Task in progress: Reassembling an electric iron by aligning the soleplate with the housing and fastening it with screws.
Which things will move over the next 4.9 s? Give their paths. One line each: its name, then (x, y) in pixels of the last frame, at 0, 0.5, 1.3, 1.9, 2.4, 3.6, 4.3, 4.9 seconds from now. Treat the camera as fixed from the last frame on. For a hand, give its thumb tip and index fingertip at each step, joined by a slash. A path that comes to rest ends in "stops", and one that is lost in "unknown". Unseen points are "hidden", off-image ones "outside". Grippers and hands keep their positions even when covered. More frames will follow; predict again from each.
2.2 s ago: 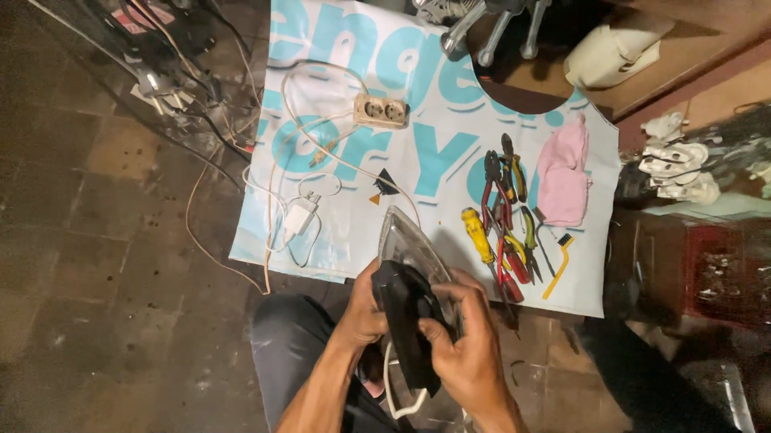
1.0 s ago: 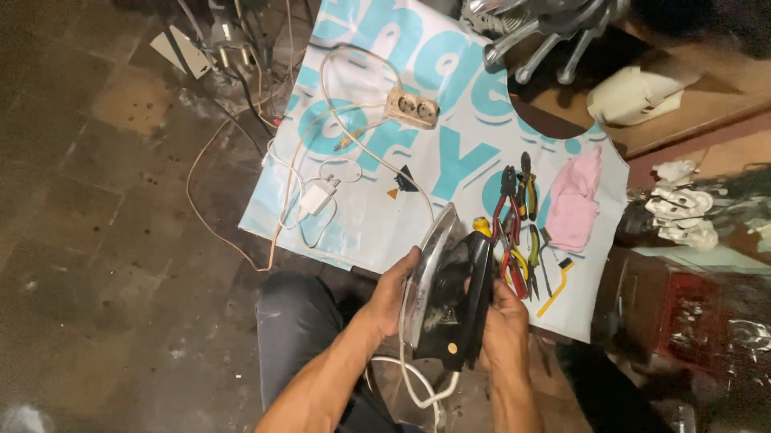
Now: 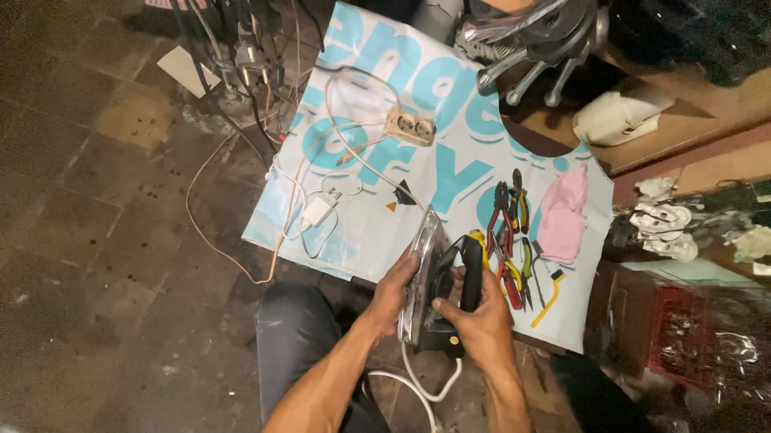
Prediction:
black electric iron: (438, 289) (439, 286) (393, 236) stops
beige two-socket power strip: (411, 126) (411, 126) (411, 126) (411, 126) (411, 126) (312, 200) (377, 145) (402, 132)
white iron cord with plug: (349, 155) (349, 155) (349, 155) (349, 155) (339, 145) (333, 143) (511, 111) (493, 157)
left hand: (415, 257)/(430, 236) (413, 258)/(426, 236) (383, 247)/(390, 245) (383, 247)/(384, 243) (388, 251)/(385, 253) (303, 209)/(271, 195) (374, 141)/(346, 125) (389, 145)/(375, 136)
right hand: (440, 307)/(458, 272) (439, 294)/(452, 274) (409, 259)/(410, 247) (387, 158)/(390, 165) (338, 138)/(347, 152) (341, 153)/(330, 141) (523, 115)/(511, 100) (487, 169)/(492, 144)

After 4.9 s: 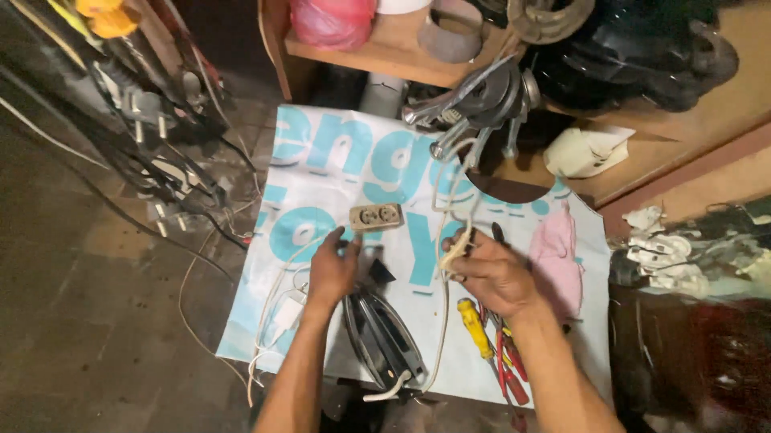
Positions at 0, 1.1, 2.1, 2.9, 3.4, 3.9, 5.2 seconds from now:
black electric iron: (383, 339) (383, 339) (378, 330) (381, 314) stops
white iron cord with plug: (457, 250) (372, 214) stops
left hand: (356, 241)/(342, 231) (307, 327)/(303, 317) (276, 315)/(278, 310) (290, 312)/(292, 307) stops
right hand: (453, 265)/(453, 236) (370, 217)/(376, 213) (377, 331)/(389, 311) (389, 326)/(394, 298) (389, 327)/(389, 290) (385, 323)/(395, 286) (380, 335)/(386, 291)

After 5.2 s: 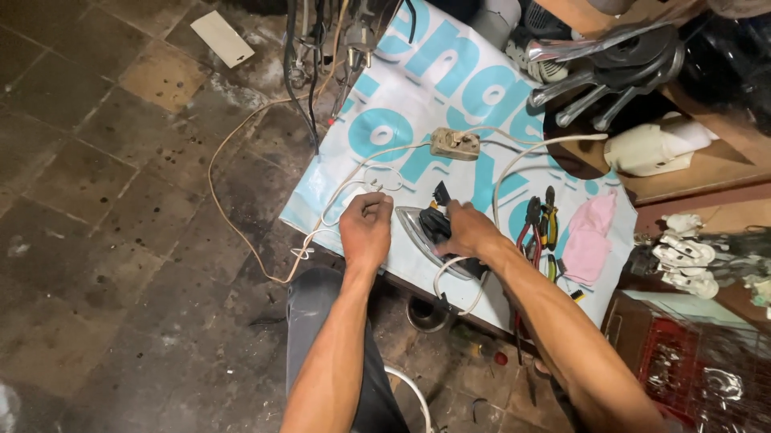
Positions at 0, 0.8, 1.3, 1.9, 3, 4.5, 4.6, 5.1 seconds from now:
black electric iron: (434, 235) (433, 234) (441, 236) (454, 252) (454, 252) (444, 225) (446, 230) (555, 257)
white iron cord with plug: (465, 140) (465, 140) (465, 140) (467, 139) (507, 123) stops
left hand: (386, 199)/(383, 195) (390, 203)/(387, 200) (420, 215)/(412, 219) (412, 203)/(407, 205) (411, 208)/(411, 207) (448, 352)/(449, 355) (442, 346)/(442, 348) (462, 329)/(456, 315)
right hand: (439, 251)/(453, 215) (443, 249)/(458, 225) (449, 228)/(457, 217) (462, 150)/(461, 153) (544, 271)/(555, 251) (469, 248)/(469, 242) (471, 244)/(467, 242) (560, 297)/(561, 282)

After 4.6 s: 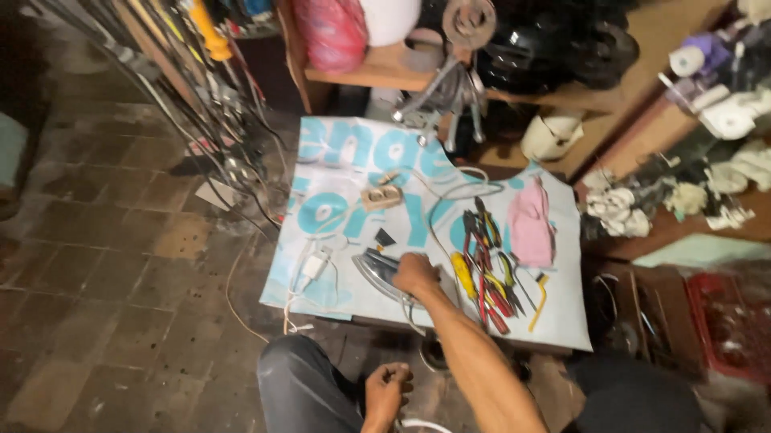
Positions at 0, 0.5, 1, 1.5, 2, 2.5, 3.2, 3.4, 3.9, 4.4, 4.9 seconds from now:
black electric iron: (385, 273) (461, 260) (430, 293) (429, 273) (441, 277) (436, 274) (430, 270) (424, 278) (429, 272) (443, 274) (451, 280)
left hand: (402, 369)/(407, 372) (394, 340)/(394, 333) (393, 285)/(418, 293) (402, 263)/(411, 246) (409, 283)/(421, 245) (405, 273)/(424, 245) (401, 276)/(426, 263) (395, 302)/(418, 288) (414, 285)/(431, 266) (409, 262)/(417, 244) (420, 276)/(418, 248)
right hand: (403, 275)/(404, 276) (472, 289)/(468, 277) (443, 310)/(438, 297) (442, 285)/(435, 271) (451, 286)/(448, 277) (456, 279)/(449, 278) (453, 260)/(438, 265) (456, 253)/(434, 268) (446, 274)/(439, 272) (469, 274)/(473, 273) (472, 283)/(469, 281)

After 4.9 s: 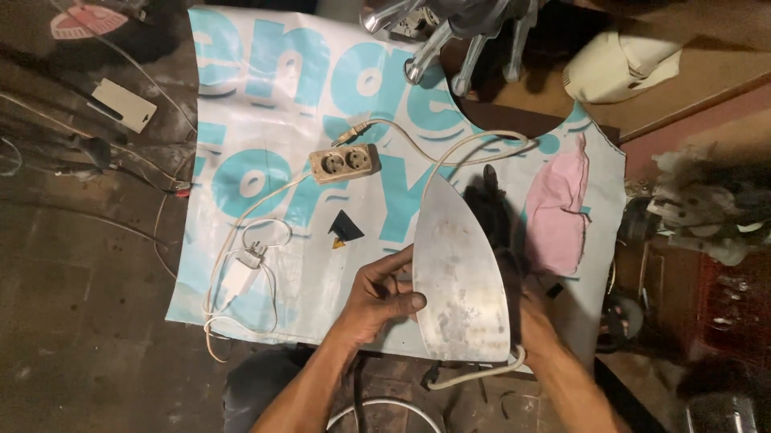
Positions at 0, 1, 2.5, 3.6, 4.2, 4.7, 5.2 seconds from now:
black electric iron: (463, 274) (446, 275) (445, 280) (448, 281) (460, 281) stops
left hand: (421, 307)/(418, 247) (406, 296)/(422, 243) (409, 286)/(424, 284) (413, 283)/(424, 290) (416, 285)/(420, 286) (417, 297)/(425, 264) (423, 311)/(434, 259)
right hand: (493, 276)/(487, 264) (490, 283)/(478, 250) (505, 279)/(486, 245) (505, 272)/(485, 249) (509, 273)/(490, 254) (510, 278)/(476, 248) (510, 286)/(476, 243)

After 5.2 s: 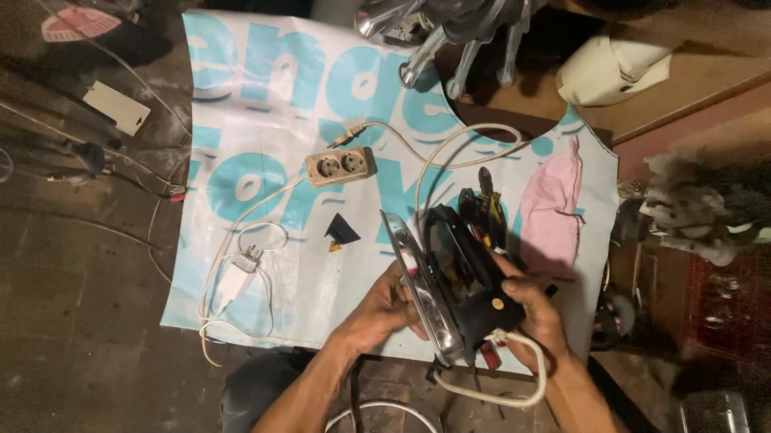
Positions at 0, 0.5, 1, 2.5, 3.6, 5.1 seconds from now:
black electric iron: (453, 284) (453, 293) (452, 303) (442, 310) (447, 337) outside
left hand: (422, 315)/(433, 263) (424, 333)/(435, 278) (416, 341)/(423, 293) (401, 369)/(434, 251) (410, 388)/(440, 315) outside
right hand: (508, 290)/(475, 248) (514, 307)/(480, 244) (518, 319)/(484, 252) (515, 330)/(490, 289) (477, 360)/(475, 351) outside

